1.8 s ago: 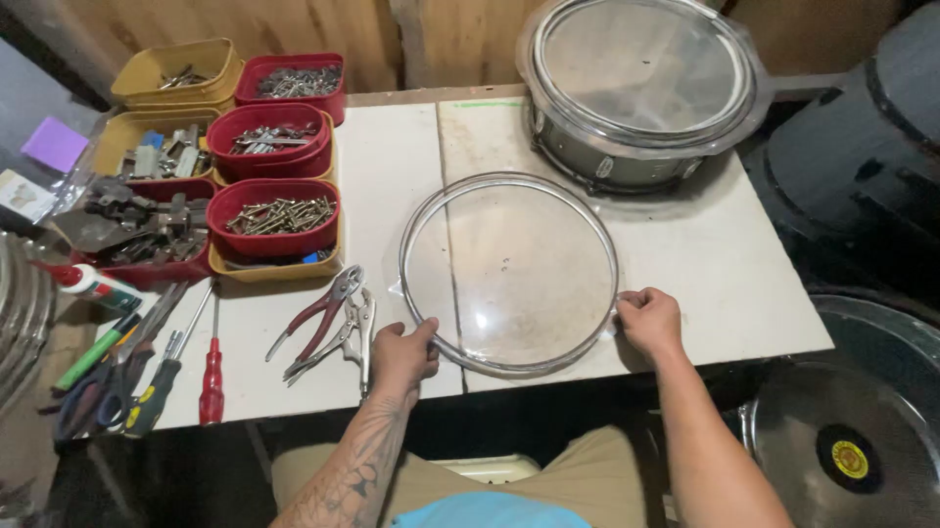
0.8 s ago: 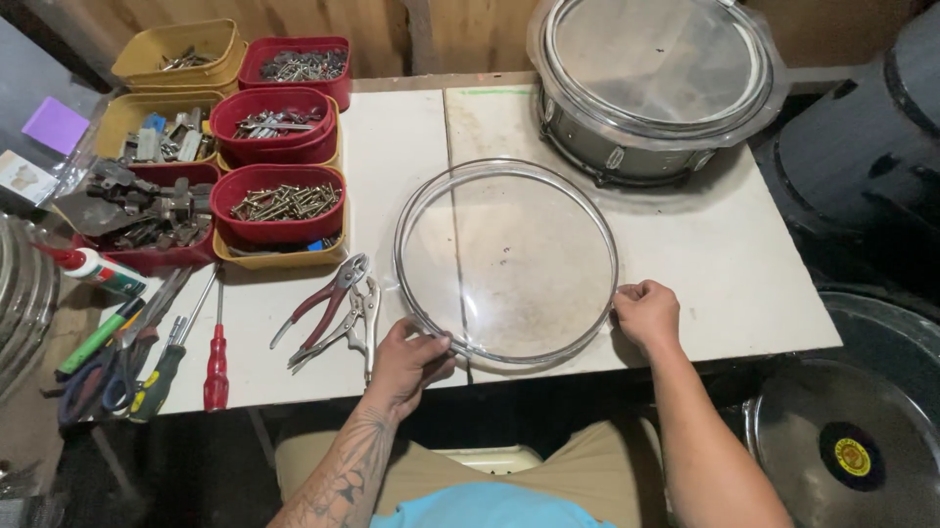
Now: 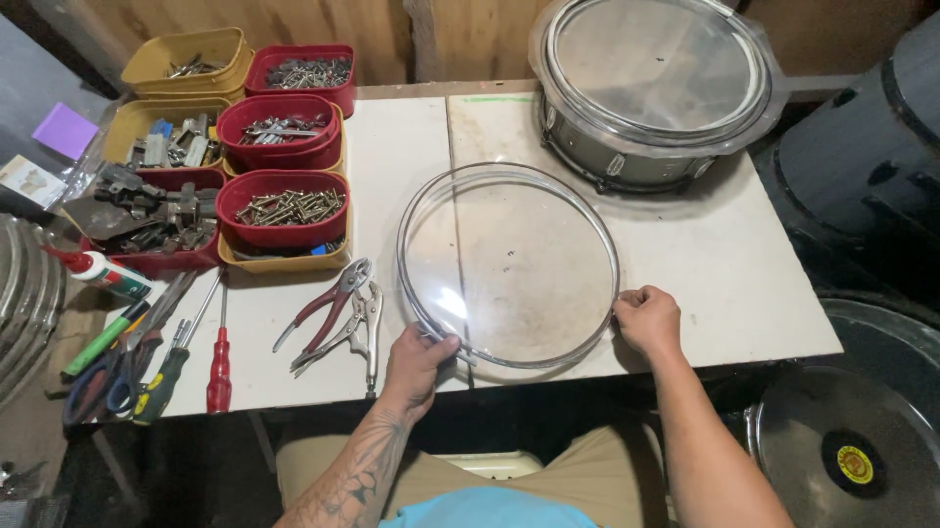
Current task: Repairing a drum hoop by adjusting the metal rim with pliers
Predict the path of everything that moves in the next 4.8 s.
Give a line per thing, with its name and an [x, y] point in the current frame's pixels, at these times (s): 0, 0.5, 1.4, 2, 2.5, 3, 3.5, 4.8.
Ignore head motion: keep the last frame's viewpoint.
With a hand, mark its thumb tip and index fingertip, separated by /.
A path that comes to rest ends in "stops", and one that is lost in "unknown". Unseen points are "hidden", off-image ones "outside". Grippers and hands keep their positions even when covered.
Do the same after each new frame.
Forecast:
metal drum hoop with clear film: [508, 265] [509, 265] [515, 279] [518, 280] [521, 281] [521, 284] [516, 279] [526, 282]
left hand: [461, 339]/[443, 328] [465, 343]/[448, 335] [485, 371]/[471, 360] [479, 366]/[471, 364] [478, 364]/[472, 369] [479, 375]/[475, 367] [473, 365]/[466, 358] [484, 375]/[474, 375]
right hand: [624, 303]/[628, 307] [630, 306]/[649, 284] [487, 378]/[490, 370] [483, 384]/[484, 376] [482, 380]/[487, 380] [488, 371]/[491, 376] [539, 357]/[537, 366] [522, 380]/[509, 392]

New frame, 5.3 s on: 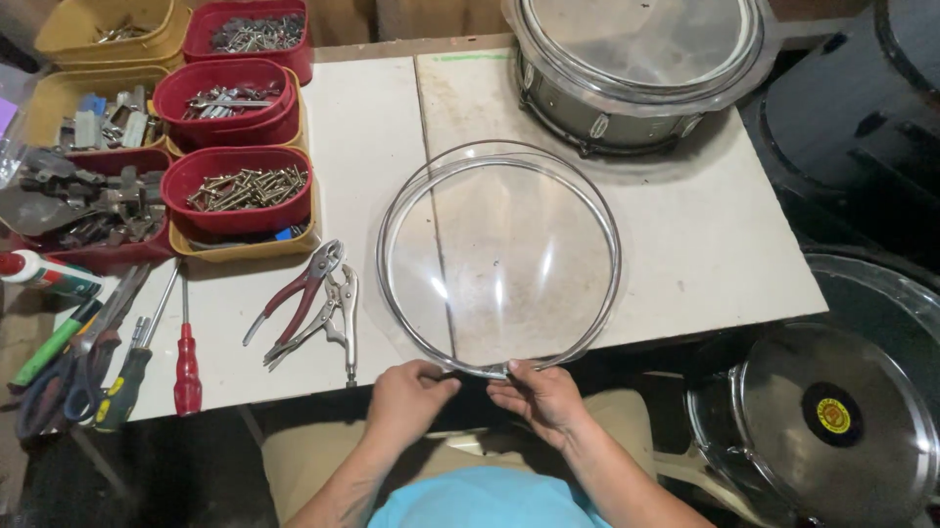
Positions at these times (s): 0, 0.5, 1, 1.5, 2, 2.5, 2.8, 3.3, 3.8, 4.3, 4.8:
left hand: [457, 383]/[443, 376] [479, 370]/[472, 369] [474, 377]/[478, 373] [486, 389]/[483, 374] [485, 382]/[480, 373] [484, 381]/[478, 375] [482, 379]/[479, 376] [485, 374]/[478, 375] [467, 385]/[469, 389] [464, 364]/[465, 388] [462, 360]/[461, 389]

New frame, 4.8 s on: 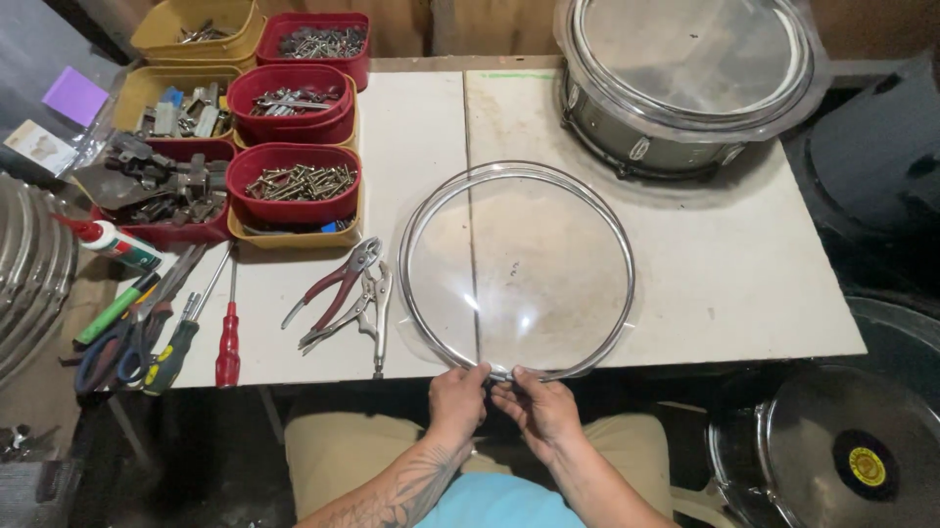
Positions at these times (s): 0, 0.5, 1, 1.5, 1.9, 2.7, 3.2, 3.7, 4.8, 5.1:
silver locking pliers: [367, 307] [367, 307] [367, 307] [376, 323] [428, 412] [471, 409] [473, 407] [475, 408] [465, 390] [463, 387]
left hand: [486, 364]/[483, 392] [490, 374]/[489, 395] [408, 374]/[353, 314] [370, 380]/[344, 316] [406, 485]/[443, 421] [443, 467]/[478, 429] [454, 462]/[467, 444] [464, 452]/[473, 442] [460, 427]/[448, 423] [456, 419]/[445, 418]
right hand: [516, 369]/[512, 377] [515, 367]/[509, 376] [519, 368]/[513, 377] [525, 362]/[519, 370] [522, 359]/[518, 368] [522, 360]/[519, 368] [520, 359]/[516, 369] [520, 359]/[516, 369] [513, 411]/[513, 413] [474, 432]/[480, 426]

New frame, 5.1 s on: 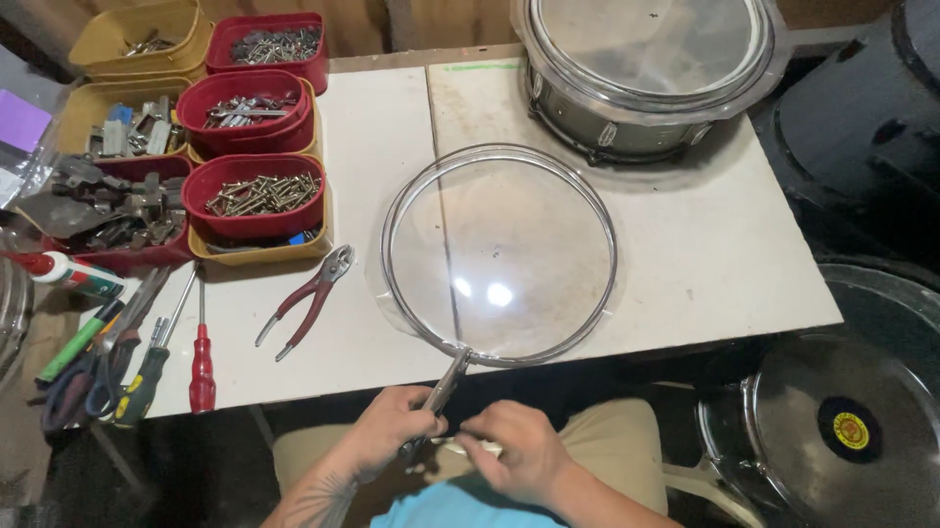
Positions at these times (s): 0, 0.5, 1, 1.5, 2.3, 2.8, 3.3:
left hand: [440, 425]/[428, 425] [453, 442]/[453, 439] [441, 433]/[437, 428] [446, 435]/[434, 429] [445, 421]/[432, 422] [442, 419]/[425, 419] [434, 404]/[453, 408]
right hand: [457, 437]/[462, 431] [496, 359]/[492, 379] [628, 310]/[633, 313] [607, 280]/[619, 288] [626, 276]/[631, 283] [622, 275]/[624, 285] [427, 458]/[388, 440]

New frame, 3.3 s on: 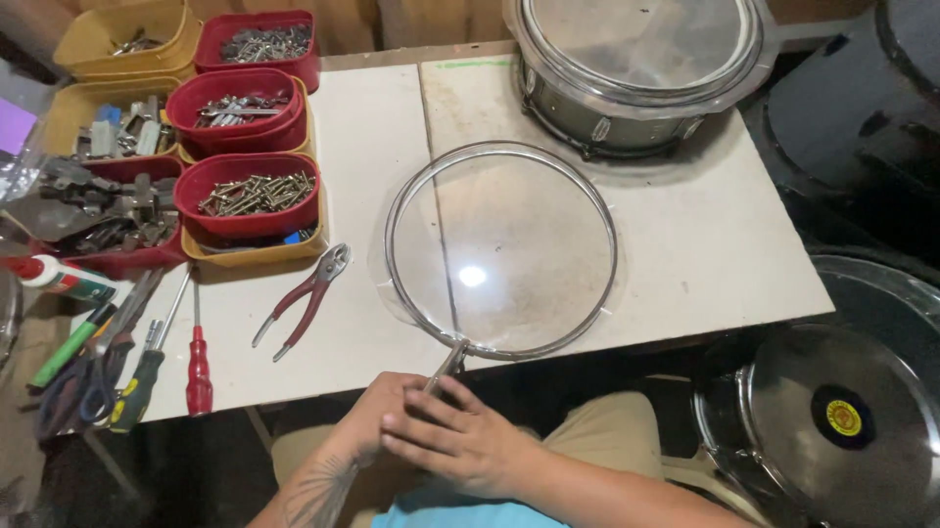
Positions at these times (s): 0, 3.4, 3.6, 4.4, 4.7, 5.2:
silver locking pliers: [442, 375] [429, 393] [427, 399] [434, 371] [435, 366] [429, 359]
right hand: [427, 453]/[387, 437] [414, 407]/[416, 428] [423, 416]/[419, 435] [388, 448]/[373, 462] [356, 451]/[367, 464] [359, 440]/[361, 446]

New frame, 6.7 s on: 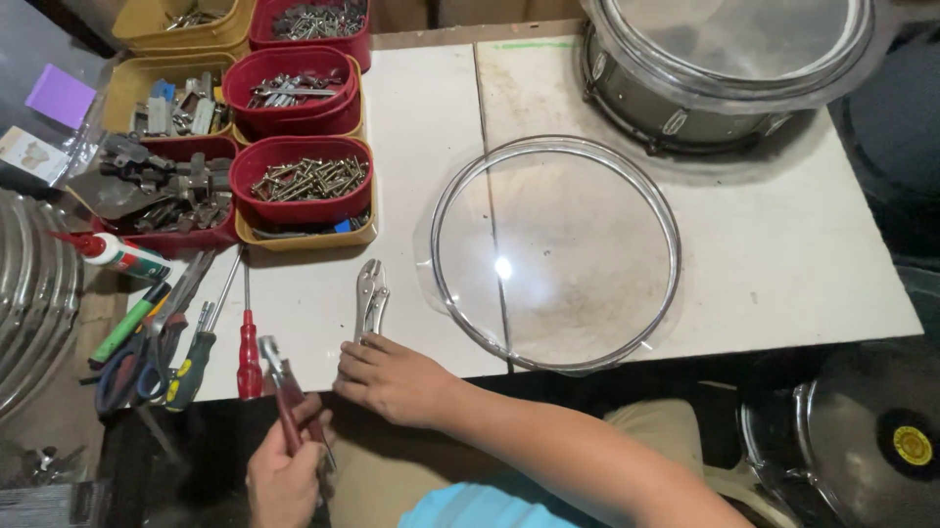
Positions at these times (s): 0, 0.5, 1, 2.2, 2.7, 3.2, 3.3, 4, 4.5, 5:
red-handled pliers: [288, 396] [442, 400] [461, 403] [469, 394] [468, 392] [468, 388] [470, 390] [473, 389] [478, 396] [481, 395]
left hand: [319, 436]/[318, 399] [431, 452]/[448, 433] [454, 456]/[469, 432] [453, 442]/[468, 430] [442, 435]/[444, 434] [445, 439]/[462, 430] [445, 440]/[464, 432] [451, 440]/[458, 431] [463, 433]/[487, 411] [471, 423]/[477, 405]
right hand: [355, 398]/[344, 384] [603, 353]/[608, 358] [670, 298]/[674, 294] [663, 292]/[679, 291] [661, 293]/[678, 291] [660, 293]/[677, 290] [659, 292]/[678, 290] [661, 292]/[678, 290] [670, 297]/[682, 296] [664, 299]/[680, 300]

